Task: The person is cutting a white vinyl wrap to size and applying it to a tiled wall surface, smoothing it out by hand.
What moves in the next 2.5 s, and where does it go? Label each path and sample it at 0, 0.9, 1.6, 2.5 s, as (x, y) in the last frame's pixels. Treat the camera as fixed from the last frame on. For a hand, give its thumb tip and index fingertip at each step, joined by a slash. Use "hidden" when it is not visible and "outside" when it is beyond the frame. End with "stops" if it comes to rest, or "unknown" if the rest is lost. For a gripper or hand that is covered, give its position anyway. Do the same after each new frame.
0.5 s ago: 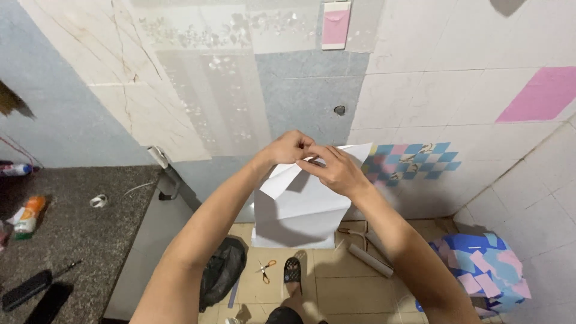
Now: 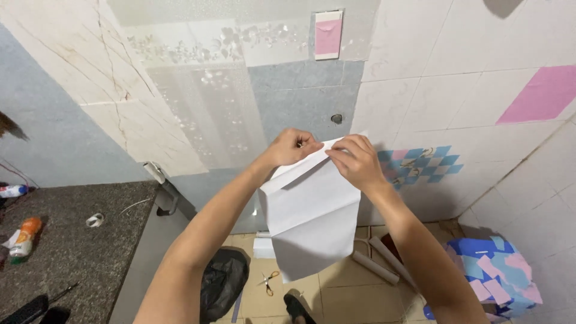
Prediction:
white vinyl wrap sheet: (311, 209) (316, 186) (317, 200) (325, 193)
left hand: (320, 146)/(314, 153) (326, 153)/(317, 162) (324, 152)/(315, 161) (268, 175)/(310, 170)
right hand: (330, 151)/(330, 153) (329, 164)/(326, 169) (330, 168)/(324, 174) (341, 161)/(339, 159)

